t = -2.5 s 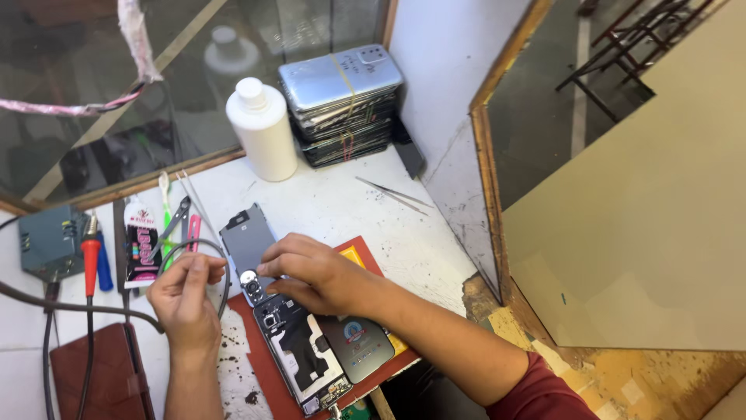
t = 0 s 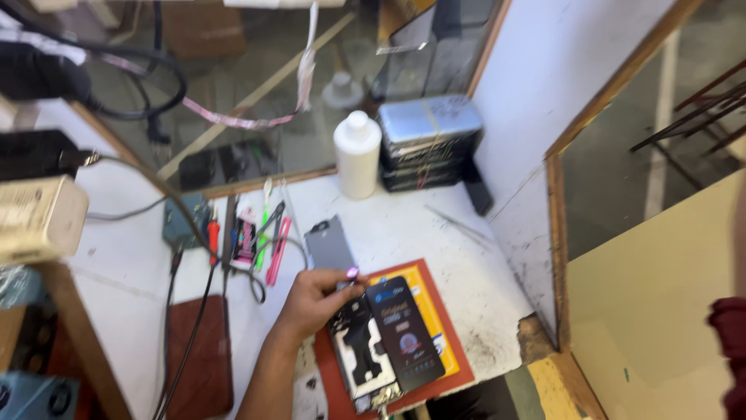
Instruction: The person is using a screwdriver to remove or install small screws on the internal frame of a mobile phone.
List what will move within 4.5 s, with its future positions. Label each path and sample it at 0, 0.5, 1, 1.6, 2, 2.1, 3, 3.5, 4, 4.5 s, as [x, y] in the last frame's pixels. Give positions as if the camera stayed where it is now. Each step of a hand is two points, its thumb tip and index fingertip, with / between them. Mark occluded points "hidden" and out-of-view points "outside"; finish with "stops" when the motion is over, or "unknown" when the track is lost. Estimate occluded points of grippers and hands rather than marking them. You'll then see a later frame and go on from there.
purple precision screwdriver: [352, 274] [357, 273] [369, 280] [363, 277] [354, 276] [345, 265] [351, 262] [360, 259] [359, 261] [356, 267]
left hand: [357, 289]/[363, 281] [362, 290]/[368, 279] [374, 300]/[378, 288] [371, 297]/[372, 283] [367, 291]/[362, 281] [360, 283]/[359, 272] [313, 249]/[316, 259] [316, 250]/[318, 261] [332, 242]/[333, 258] [340, 241]/[344, 263]

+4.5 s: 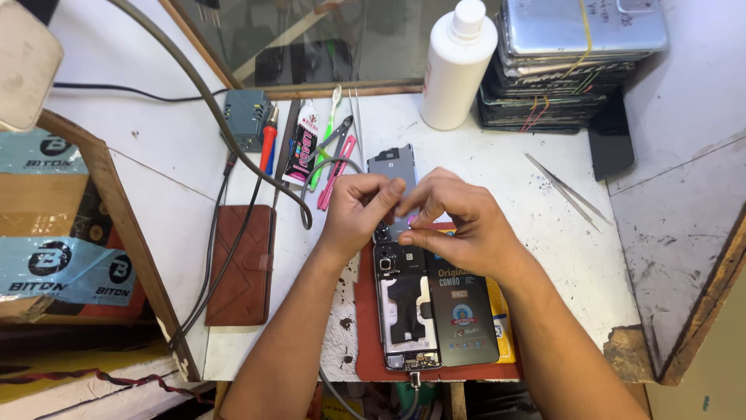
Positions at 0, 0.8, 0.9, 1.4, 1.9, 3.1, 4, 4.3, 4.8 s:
left hand: [399, 185]/[399, 211] [412, 221]/[421, 221] [415, 227]/[426, 224] [422, 239]/[428, 223] [419, 236]/[426, 226] [421, 245]/[422, 228] [417, 245]/[425, 237] [414, 243]/[421, 231] [410, 240]/[421, 231]
right hand: [405, 240]/[426, 227] [420, 242]/[434, 228] [421, 241]/[434, 228] [420, 232]/[425, 219] [424, 227]/[413, 219] [418, 235]/[409, 225] [421, 239]/[412, 233] [421, 235]/[410, 230] [415, 232]/[403, 227]

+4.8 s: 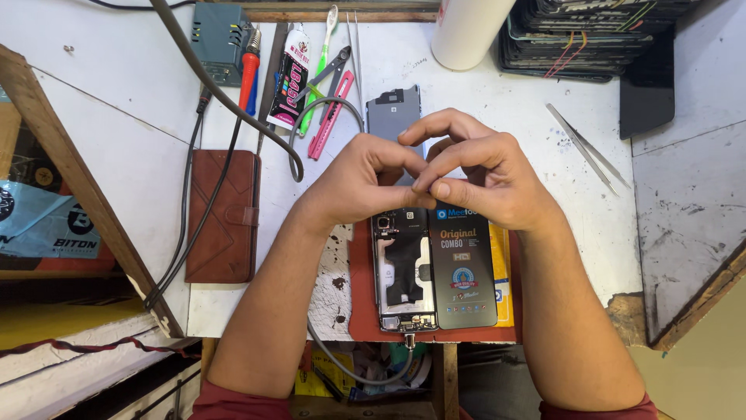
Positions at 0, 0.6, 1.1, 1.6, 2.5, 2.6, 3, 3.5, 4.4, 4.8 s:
purple precision screwdriver: hidden hidden [438, 185] [434, 173] [433, 177] [434, 170] [436, 157] [440, 154] [421, 169] [414, 185]
left hand: [425, 197]/[439, 188] [433, 205]/[443, 196] [433, 203]/[440, 186] [432, 196]/[435, 176] [429, 196]/[431, 185] [430, 197]/[428, 184] [430, 191]/[429, 177] [431, 193]/[431, 177] [390, 116]/[390, 135] [405, 158]/[405, 153]
right hand: [436, 189]/[422, 182] [440, 191]/[424, 184] [433, 206]/[425, 181] [430, 195]/[426, 165] [429, 198]/[417, 176] [427, 196]/[417, 172] [425, 190]/[417, 160] [430, 183]/[432, 155] [413, 186]/[414, 172] [411, 206]/[406, 187]

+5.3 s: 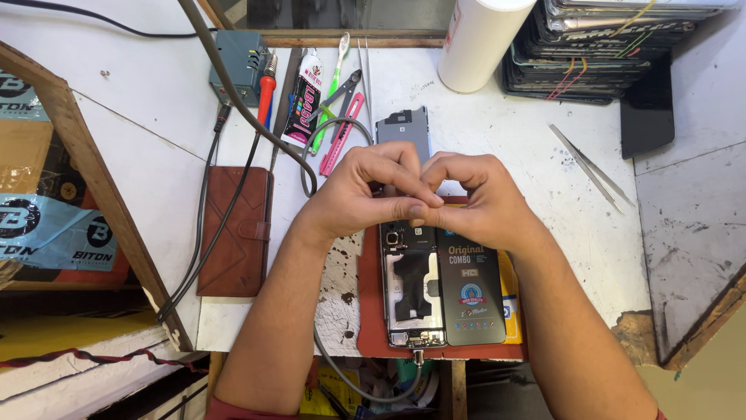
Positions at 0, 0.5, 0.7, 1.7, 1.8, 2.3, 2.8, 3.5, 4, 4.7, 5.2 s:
purple precision screwdriver: hidden hidden hidden hidden [427, 193] [422, 197] [418, 200] [416, 206] [413, 206] [407, 206] [418, 204]
left hand: [424, 218]/[433, 200] [422, 216]/[434, 198] [420, 217]/[430, 203] [418, 225]/[433, 201] [417, 228]/[433, 203] [417, 220]/[427, 198] [419, 217]/[428, 191] [416, 232]/[428, 199] [416, 235]/[427, 201] [423, 240]/[432, 208] [422, 239]/[432, 205]
right hand: [416, 222]/[418, 207] [418, 223]/[422, 209] [420, 225]/[419, 207] [422, 220]/[424, 201] [424, 215]/[427, 193] [422, 226]/[424, 203] [416, 229]/[417, 206] [415, 230]/[415, 208] [419, 231]/[419, 209] stops

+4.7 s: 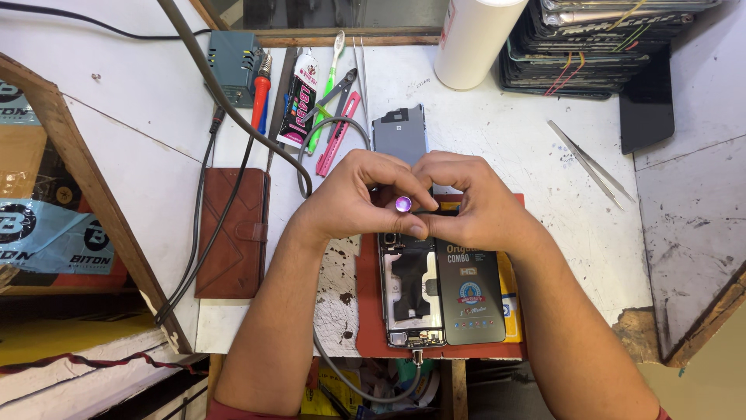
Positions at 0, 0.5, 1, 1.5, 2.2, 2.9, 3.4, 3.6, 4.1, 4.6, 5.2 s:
purple precision screwdriver: [403, 204] [414, 202] [414, 202] [412, 200] [408, 207] [420, 202] stops
left hand: [420, 238]/[428, 206] [419, 237]/[429, 203] [419, 234]/[429, 203] [419, 233]/[428, 202] [421, 235]/[412, 210] [416, 229]/[427, 198] [420, 223]/[430, 198] [419, 223]/[423, 201] [417, 222]/[424, 198] [418, 213]/[430, 201] [415, 210]/[423, 197]

